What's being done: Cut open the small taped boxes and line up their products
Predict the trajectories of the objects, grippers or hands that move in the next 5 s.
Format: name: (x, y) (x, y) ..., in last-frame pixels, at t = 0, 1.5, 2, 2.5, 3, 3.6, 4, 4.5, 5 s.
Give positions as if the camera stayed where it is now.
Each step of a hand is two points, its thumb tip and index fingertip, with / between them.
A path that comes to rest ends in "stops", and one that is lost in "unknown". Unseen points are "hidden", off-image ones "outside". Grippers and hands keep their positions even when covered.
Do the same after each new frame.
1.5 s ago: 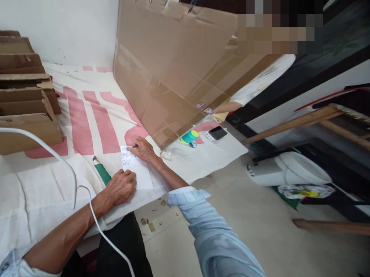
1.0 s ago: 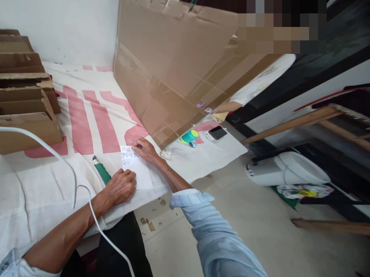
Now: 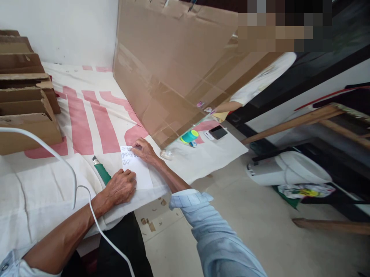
small silver ring: hidden (137, 148) (136, 146) (135, 147) (136, 145) (139, 149) (133, 165) (132, 173) (132, 174)
left hand: (134, 188)/(130, 190) (134, 188)/(130, 189) (134, 187)/(130, 189) (134, 188)/(130, 189) (134, 188)/(130, 189) (137, 178)/(137, 175) (135, 169)/(133, 171) (135, 176)/(131, 179) (133, 181)/(129, 184)
right hand: (131, 149)/(133, 149) (136, 150)/(135, 151) (135, 146)/(135, 150) (133, 149)/(134, 152) (134, 145)/(137, 148) (137, 149)/(138, 153) (133, 164)/(133, 168) (132, 171)/(134, 176) (132, 175)/(133, 178)

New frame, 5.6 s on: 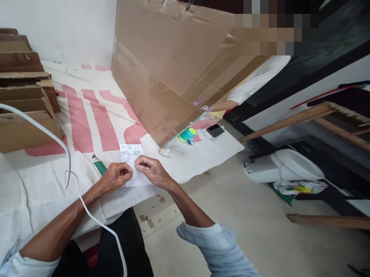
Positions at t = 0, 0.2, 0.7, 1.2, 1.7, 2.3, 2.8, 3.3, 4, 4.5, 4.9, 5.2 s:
small silver ring: (135, 167) (143, 151) (141, 146) stops
left hand: (130, 175)/(131, 177) (129, 182)/(130, 186) (130, 185)/(128, 189) stops
right hand: (135, 166)/(137, 169) (142, 151)/(143, 154) (141, 147)/(141, 148) stops

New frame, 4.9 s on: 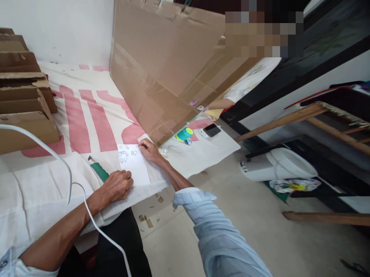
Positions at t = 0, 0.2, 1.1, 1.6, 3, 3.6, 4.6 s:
left hand: (128, 186)/(126, 190) (129, 186)/(126, 189) (128, 187)/(126, 190) (128, 186)/(126, 190) (128, 186)/(127, 190) (129, 187)/(127, 190) (121, 201)/(121, 203)
right hand: (140, 147)/(139, 148) (138, 148)/(139, 148) (138, 149)/(139, 150) (138, 149)/(138, 150) (140, 150)/(138, 150) (139, 150)/(138, 150) (142, 155)/(138, 155)

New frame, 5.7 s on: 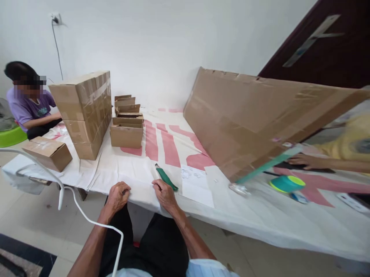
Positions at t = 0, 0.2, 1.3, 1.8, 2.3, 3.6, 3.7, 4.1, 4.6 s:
small taped cardboard box: (48, 153) (48, 153) (48, 153) (57, 155) (57, 156) (129, 172) (129, 171) (133, 171) (123, 169)
small silver trinket with white tag: hidden hidden hidden hidden hidden (105, 173) (106, 173) (114, 173) (123, 170)
left hand: (125, 192)/(130, 192) (123, 192)/(129, 191) (61, 158)/(54, 150) (62, 160)/(65, 156) (47, 148)/(34, 144) (116, 189)/(107, 158) (119, 189)/(109, 157) (126, 194)/(116, 160) (135, 188)/(124, 157)
right hand: (155, 184)/(151, 185) (155, 186)/(151, 187) (154, 186)/(150, 187) (155, 186)/(151, 186) (154, 185)/(150, 186) (158, 179)/(155, 172) (160, 178)/(156, 173) (164, 177)/(161, 177) (125, 171)/(123, 172)

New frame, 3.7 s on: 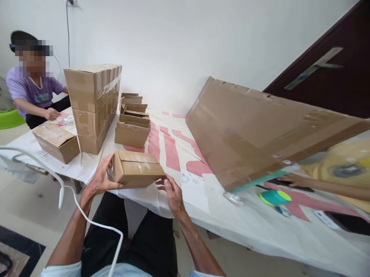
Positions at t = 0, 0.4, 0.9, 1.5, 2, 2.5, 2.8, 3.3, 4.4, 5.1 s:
small taped cardboard box: (136, 169) (141, 170) (133, 166) (136, 167) (142, 164) (136, 163) (133, 163) (135, 161) (137, 170) (135, 172)
small silver trinket with white tag: (111, 168) (120, 169) (130, 167) (154, 153) (182, 138) (212, 187) (196, 178) (195, 179) (190, 181) (190, 181)
left hand: (123, 186)/(115, 153) (131, 191)/(123, 156) (141, 187)/(132, 154) (145, 187)/(138, 155) (130, 177)/(124, 150) unknown
right hand: (164, 179)/(159, 174) (168, 179)/(163, 179) (135, 169)/(132, 169) (134, 168)/(132, 167) (182, 141)/(179, 145) (213, 186)/(209, 187) (197, 180)/(193, 180) (196, 179)/(192, 181) (193, 182)/(189, 183) (192, 181)/(189, 183)

